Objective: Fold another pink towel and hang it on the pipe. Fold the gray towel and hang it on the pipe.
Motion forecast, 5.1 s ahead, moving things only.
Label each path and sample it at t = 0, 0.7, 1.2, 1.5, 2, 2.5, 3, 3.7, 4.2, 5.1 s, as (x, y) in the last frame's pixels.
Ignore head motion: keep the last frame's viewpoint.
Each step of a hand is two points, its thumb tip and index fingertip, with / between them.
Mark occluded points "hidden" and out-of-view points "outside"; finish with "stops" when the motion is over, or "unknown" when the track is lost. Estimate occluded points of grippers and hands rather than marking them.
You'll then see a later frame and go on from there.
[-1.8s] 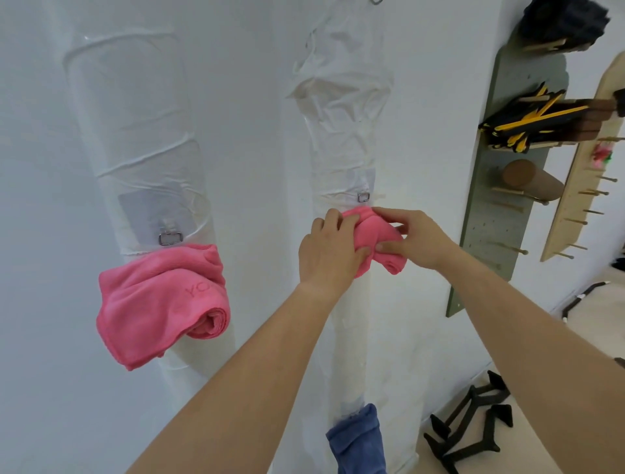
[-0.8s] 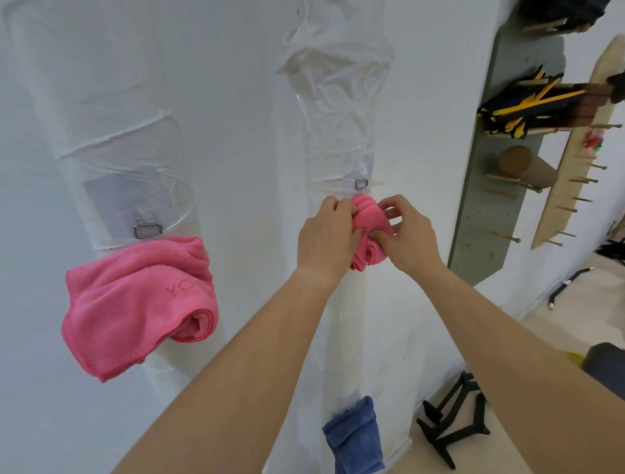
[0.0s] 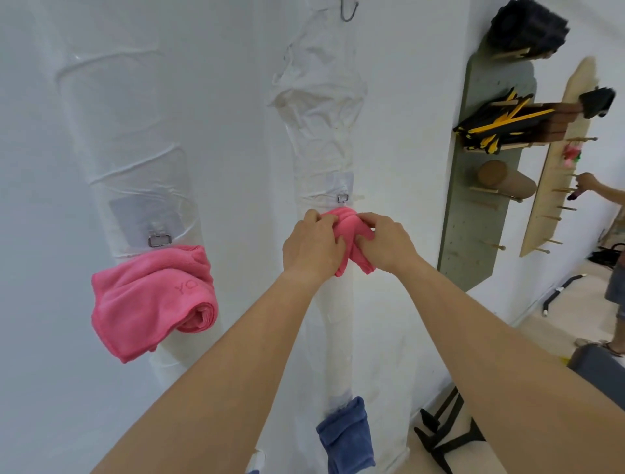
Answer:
left hand: (341, 233)/(338, 220) (224, 223)/(215, 188) outside unknown
right hand: (360, 235)/(350, 221) (279, 230)/(287, 198) outside unknown

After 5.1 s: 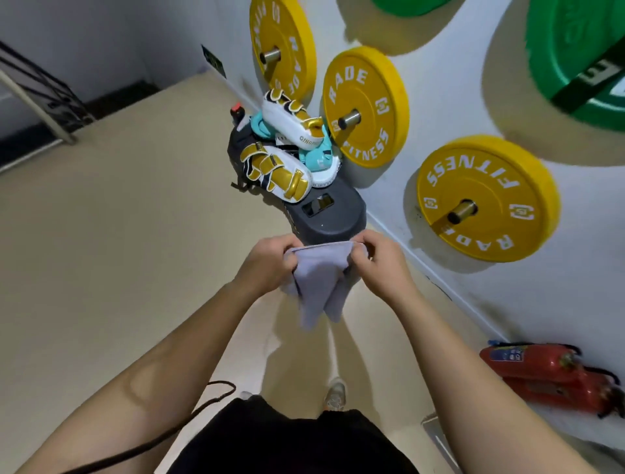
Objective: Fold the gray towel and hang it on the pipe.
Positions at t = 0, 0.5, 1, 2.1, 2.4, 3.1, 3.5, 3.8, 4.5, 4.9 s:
gray towel: (321, 277) (358, 256) (382, 278) (383, 256) (374, 247) (377, 270) (421, 317) (400, 312) (418, 321) (418, 308)
left hand: (292, 257)/(301, 259) (292, 221)/(301, 223) (396, 231)/(406, 219) (345, 173)/(349, 178) (335, 170)/(337, 175) (351, 218)/(347, 216) (406, 274)/(413, 270) (430, 285)/(432, 269) (439, 264)/(429, 266) (432, 276)/(437, 264)
right hand: (359, 248)/(353, 254) (430, 231)/(420, 231) (406, 227)/(400, 222) (445, 262)/(446, 267) (457, 271)/(453, 275) (437, 266)/(435, 273) (427, 273)/(429, 279) (441, 274)/(431, 266) (439, 275)/(440, 270) (441, 267)/(444, 271)

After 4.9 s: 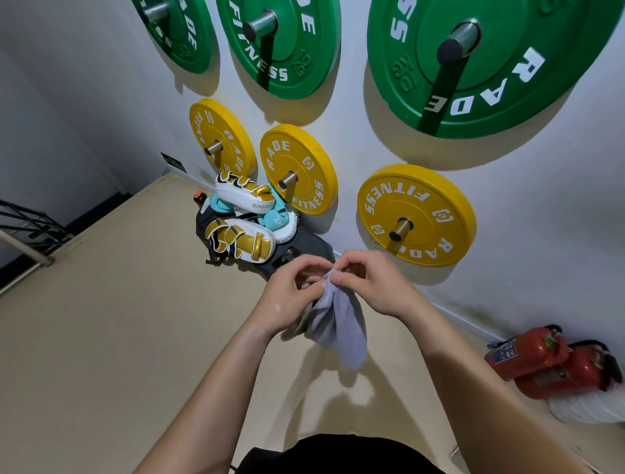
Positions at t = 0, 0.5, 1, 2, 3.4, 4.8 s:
gray towel: (338, 318) (352, 301) (342, 286) (340, 290) (336, 318) (324, 278)
left hand: (330, 285)/(331, 274) (298, 315)/(305, 313) (258, 301)/(267, 293) (279, 263)/(279, 272) (299, 309)/(303, 297) (321, 281)/(316, 263)
right hand: (330, 275)/(330, 277) (356, 240)/(358, 241) (394, 231)/(395, 236) (402, 242)/(400, 258) (340, 283)/(334, 281) (307, 228)/(306, 228)

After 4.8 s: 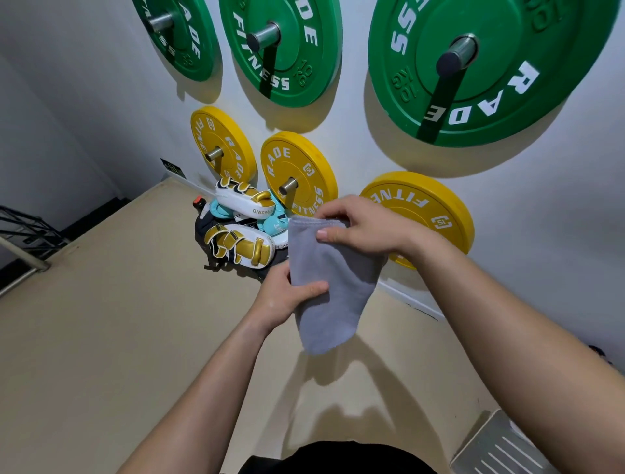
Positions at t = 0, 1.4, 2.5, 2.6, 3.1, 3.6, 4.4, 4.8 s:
gray towel: (330, 281) (344, 301) (346, 291) (345, 291) (339, 286) (328, 283) (335, 285) (338, 282)
left hand: (326, 285)/(321, 267) (312, 274)/(309, 284) (333, 273)/(336, 273) (331, 270)/(334, 268) (344, 267)/(334, 268) (308, 263)/(315, 264) (284, 262)/(293, 263) (294, 270)/(296, 266)
right hand: (314, 233)/(314, 233) (376, 273)/(378, 282) (352, 268)/(349, 276) (351, 267)/(348, 275) (344, 263)/(348, 279) (333, 259)/(350, 276) (353, 245)/(364, 261) (363, 238)/(371, 251)

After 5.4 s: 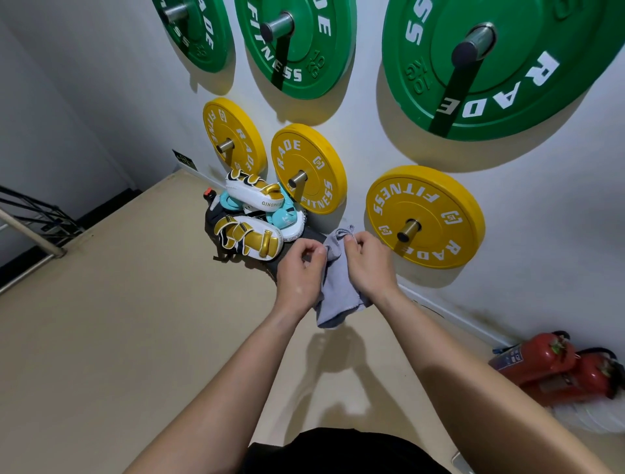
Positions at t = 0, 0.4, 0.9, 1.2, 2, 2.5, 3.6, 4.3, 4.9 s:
gray towel: (338, 279) (346, 273) (343, 270) (342, 270) (317, 258) (319, 251) (335, 248) (334, 252) (326, 263)
left hand: (320, 248)/(323, 251) (330, 265)/(333, 270) (346, 273)/(346, 268) (334, 269)/(338, 267) (290, 226)/(291, 237) (292, 239)/(273, 233) (316, 235)/(317, 235) (325, 244)/(317, 240) (313, 233)/(304, 227)
right hand: (351, 234)/(354, 255) (369, 240)/(367, 258) (353, 239)/(359, 258) (347, 250)/(346, 249) (347, 226)/(346, 220) (337, 239)/(335, 228) (332, 253)/(335, 242) (331, 239)/(337, 239) (321, 245)/(329, 242)

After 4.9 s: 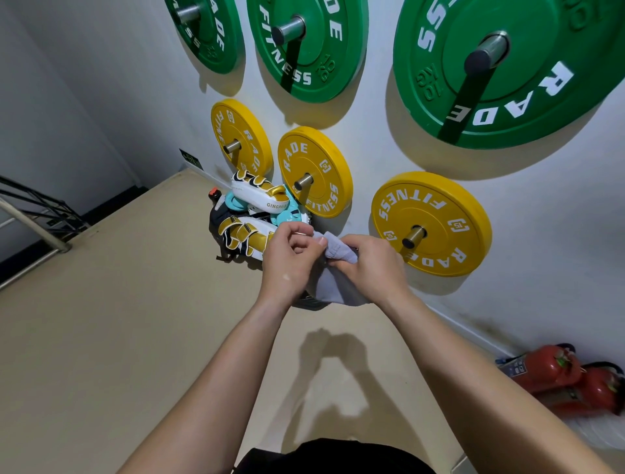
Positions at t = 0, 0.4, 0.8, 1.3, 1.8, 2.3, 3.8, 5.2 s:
gray towel: (333, 269) (330, 269) (328, 271) (344, 282) (402, 257) outside hidden hidden
left hand: (320, 238)/(311, 232) (311, 241)/(302, 233) (316, 239)/(306, 232) (338, 276)/(335, 257) (380, 219)/(375, 221) (612, 186)/(599, 172) unknown
right hand: (328, 251)/(336, 247) (339, 256)/(342, 254) (343, 265)/(341, 260) (342, 270)/(342, 257) (421, 242)/(424, 233) outside unknown

